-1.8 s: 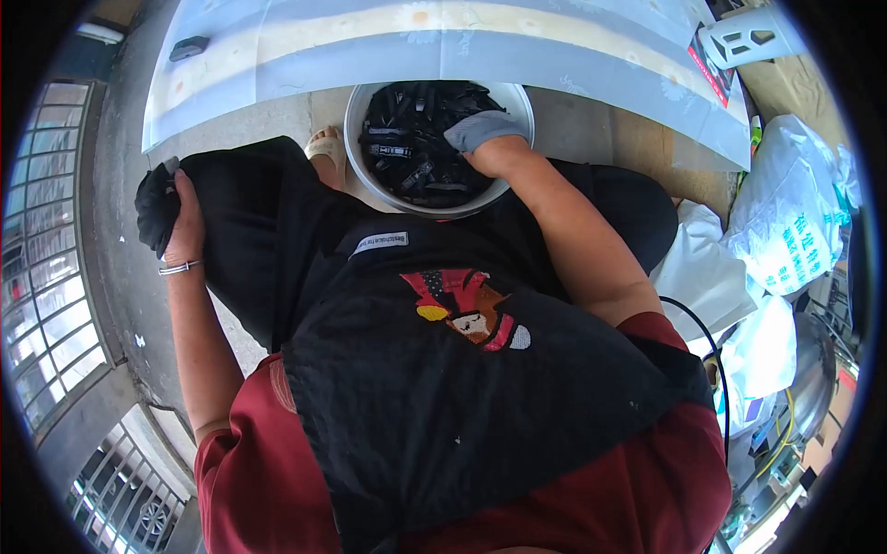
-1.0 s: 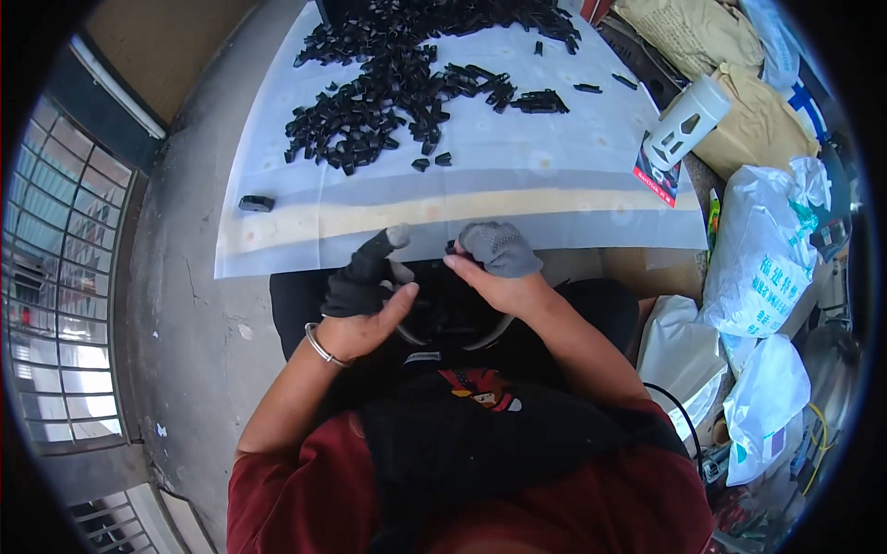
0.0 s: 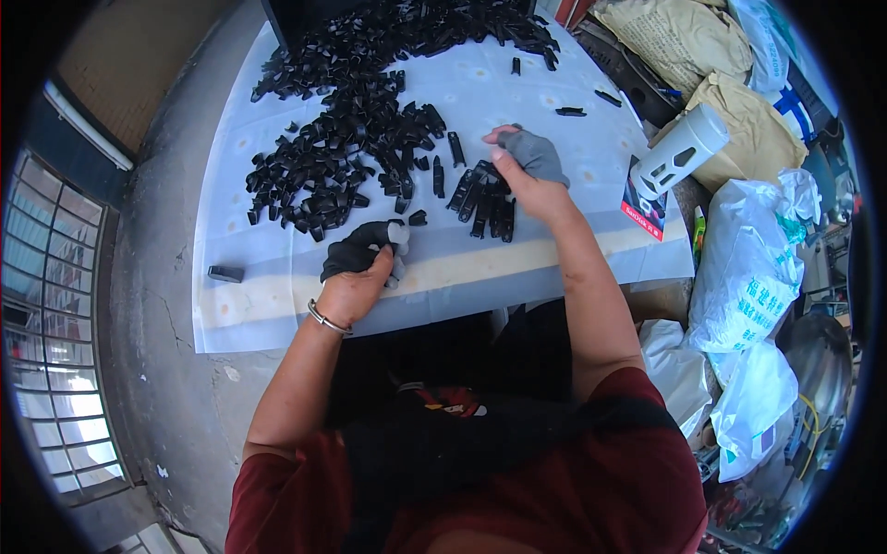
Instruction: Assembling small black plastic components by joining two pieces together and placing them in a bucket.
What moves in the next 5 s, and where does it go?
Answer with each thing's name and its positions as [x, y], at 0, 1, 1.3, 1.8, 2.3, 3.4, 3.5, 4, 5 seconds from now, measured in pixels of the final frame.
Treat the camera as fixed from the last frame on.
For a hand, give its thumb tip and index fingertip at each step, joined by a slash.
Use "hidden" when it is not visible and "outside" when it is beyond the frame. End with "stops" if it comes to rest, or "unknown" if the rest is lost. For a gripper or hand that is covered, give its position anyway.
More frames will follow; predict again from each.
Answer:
long black plastic piece: hidden [478, 350] [472, 345] [477, 332] [475, 336] hidden hidden hidden hidden
long black plastic piece: hidden [505, 254] [505, 254] [505, 254] [505, 254] [493, 261] [491, 267] [471, 328] hidden
small black plastic cap: [417, 217] [417, 217] [417, 217] [417, 217] [417, 217] [416, 251] [417, 254] [435, 306] hidden
left hand: [383, 248]/[391, 240] [465, 336]/[450, 296] [462, 346]/[455, 330] [441, 323]/[449, 335] [444, 325]/[446, 335] [435, 271]/[427, 258] [437, 276]/[428, 262] [468, 336]/[461, 317] [459, 330]/[447, 342]
right hand: [497, 150]/[490, 144] [483, 357]/[470, 332] [468, 360]/[464, 330] [492, 341]/[489, 318] [488, 351]/[492, 326] [512, 282]/[509, 269] [507, 288]/[505, 275] [474, 348]/[470, 325] [474, 349]/[473, 337]

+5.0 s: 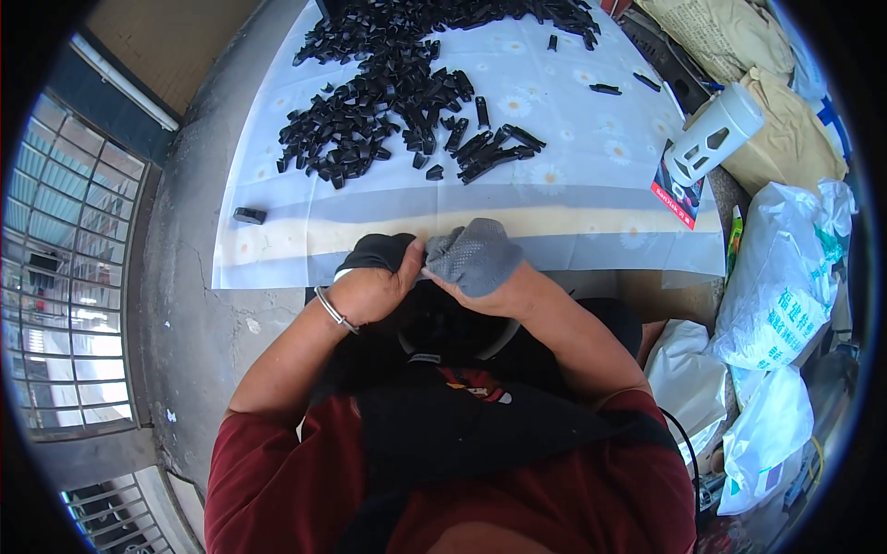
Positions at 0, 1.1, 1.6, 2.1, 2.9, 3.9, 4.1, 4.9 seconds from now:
long black plastic piece: [516, 152] [431, 236] [436, 233] hidden hidden hidden hidden hidden
small black plastic cap: [434, 172] [417, 228] [423, 227] hidden hidden hidden hidden hidden
long black plastic piece: [477, 169] [477, 169] [477, 169] [477, 169] [446, 228] [438, 237] [430, 248] hidden
small black plastic cap: [419, 161] [419, 161] [419, 161] [419, 161] [417, 221] hidden hidden hidden
long black plastic piece: hidden [477, 155] [477, 155] [477, 155] [477, 155] [477, 155] [477, 155] [471, 195]
left hand: [419, 239]/[411, 257] [418, 230]/[440, 233] [409, 215]/[418, 248] [421, 230]/[408, 246] [436, 226]/[421, 201] [428, 213]/[426, 235] [422, 203]/[410, 203] [429, 199]/[418, 169]
right hand: [436, 266]/[438, 254] [434, 255]/[434, 227] [452, 246]/[451, 226] [436, 261]/[444, 243] [453, 240]/[449, 217] [442, 252]/[441, 236] [465, 229]/[458, 217] [473, 208]/[475, 184]

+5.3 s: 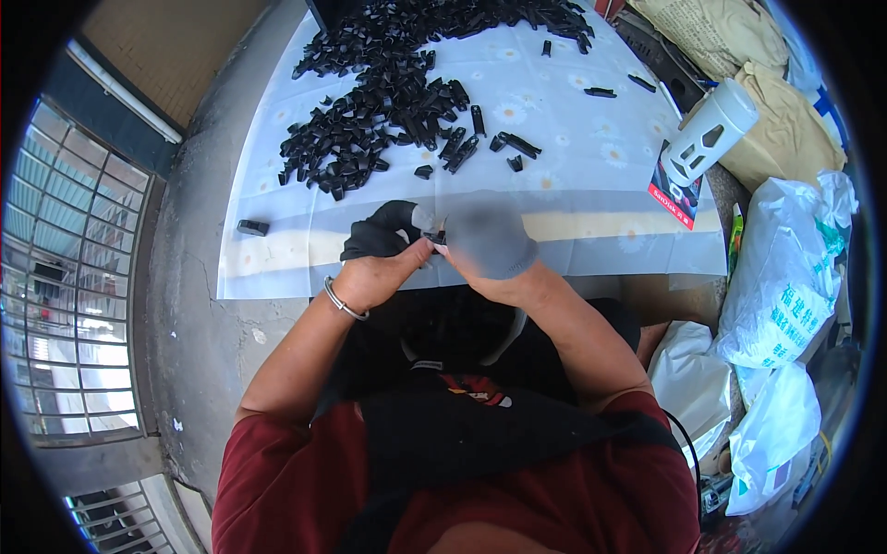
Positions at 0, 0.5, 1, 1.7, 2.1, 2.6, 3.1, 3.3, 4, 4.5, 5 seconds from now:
long black plastic piece: [521, 144] [521, 144] [521, 144] [521, 144] [493, 179] [445, 240] [444, 230] [445, 227] hidden hidden hidden
small black plastic cap: [424, 172] [424, 172] [424, 172] [424, 172] [438, 165] [421, 226] [423, 225] [431, 221] hidden hidden hidden
long black plastic piece: [462, 154] [462, 154] [462, 154] [462, 154] [462, 154] [462, 154] [462, 154] [462, 154] [438, 178] [418, 198] [421, 218]
small black plastic cap: hidden hidden hidden hidden hidden hidden hidden hidden hidden [386, 206] [401, 216]
left hand: [431, 246]/[423, 222] [432, 234]/[426, 217] [405, 222]/[421, 240] [420, 232]/[414, 251] [432, 163]/[422, 153] [439, 231]/[427, 218] [410, 208]/[421, 238] [424, 208]/[427, 239] [343, 193]/[334, 178] [390, 214]/[382, 181] [415, 226]/[419, 215]
right hand: [440, 254]/[438, 231] [441, 257]/[443, 233] [429, 258]/[432, 228] [439, 258]/[437, 247] [533, 151]/[530, 135] [454, 248]/[452, 229] [457, 243]/[459, 223] [458, 245]/[460, 233] [436, 173]/[440, 159] [421, 211]/[422, 189] [425, 236]/[429, 224]

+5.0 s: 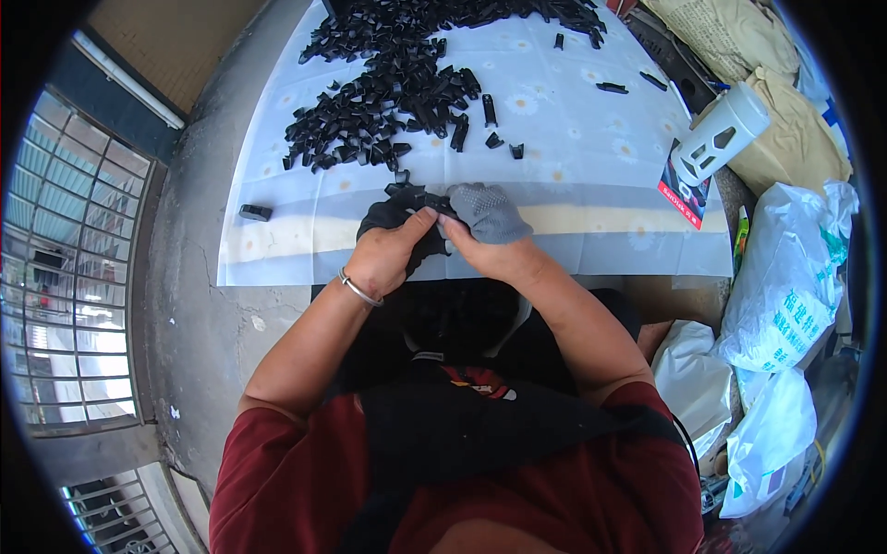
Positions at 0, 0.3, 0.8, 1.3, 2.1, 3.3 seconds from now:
long black plastic piece: [438, 205] [459, 219] [471, 220] [448, 225] hidden hidden
small black plastic cap: [419, 202] [430, 208] [431, 214] [432, 220] hidden hidden
left hand: [433, 213]/[437, 202] [437, 212]/[450, 209] [459, 206]/[467, 207] [429, 203]/[434, 226] [679, 278]/[658, 255] [246, 347]/[256, 363]
right hand: [443, 224]/[447, 211] [458, 223]/[464, 205] [460, 231]/[469, 211] [464, 242]/[464, 225] [680, 337]/[674, 327] [386, 334]/[401, 310]

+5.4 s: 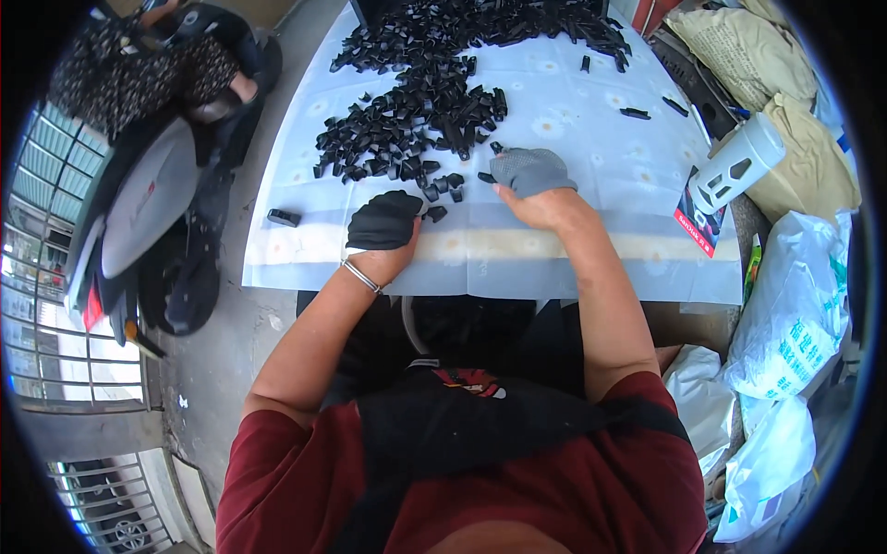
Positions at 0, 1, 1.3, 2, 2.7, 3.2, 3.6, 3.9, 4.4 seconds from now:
long black plastic piece: [488, 177] [412, 263] [413, 262] [432, 268] hidden hidden hidden hidden hidden
long black plastic piece: [482, 178] [482, 178] [482, 178] [482, 178] [504, 201] [466, 237] [464, 235] [452, 234] [431, 256]
small black plastic cap: hidden [427, 222] [427, 222] [427, 222] [435, 226] [455, 233] [454, 231] [432, 232] hidden
left hand: [415, 217]/[415, 209] [409, 247]/[419, 246] [408, 240]/[422, 258] [430, 248]/[425, 268] [431, 224]/[432, 214] [455, 243]/[457, 245] [454, 232]/[463, 236] [417, 217]/[432, 241] [419, 240]/[425, 255]
right hand: [503, 184]/[497, 169] [422, 275]/[427, 252] [422, 273]/[423, 249] [435, 287]/[438, 264] [515, 207]/[518, 197] [472, 252]/[477, 244] [462, 252]/[468, 234] [464, 247]/[464, 231] [431, 274]/[441, 266]

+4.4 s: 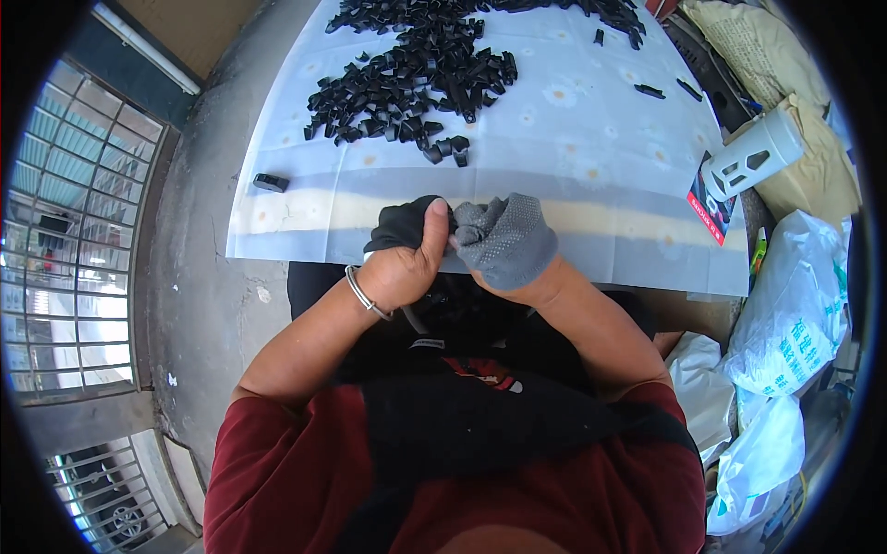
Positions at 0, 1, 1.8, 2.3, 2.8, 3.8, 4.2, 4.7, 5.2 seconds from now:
long black plastic piece: hidden hidden [350, 121] [293, 131] [326, 252] hidden hidden hidden hidden
left hand: [441, 200]/[444, 220] [455, 316]/[450, 291] [290, 173]/[286, 155] [287, 200]/[291, 178] [299, 237]/[341, 246] [402, 141]/[400, 124] [393, 148]/[390, 126] [395, 224]/[404, 201] [374, 202]/[393, 215]
right hand: [451, 245]/[463, 235] [544, 178]/[505, 160] [397, 116]/[384, 107] [302, 150]/[302, 133] [321, 275]/[324, 242] [481, 96]/[459, 81] [500, 96]/[486, 85] [425, 241]/[414, 207] [394, 249]/[409, 219]

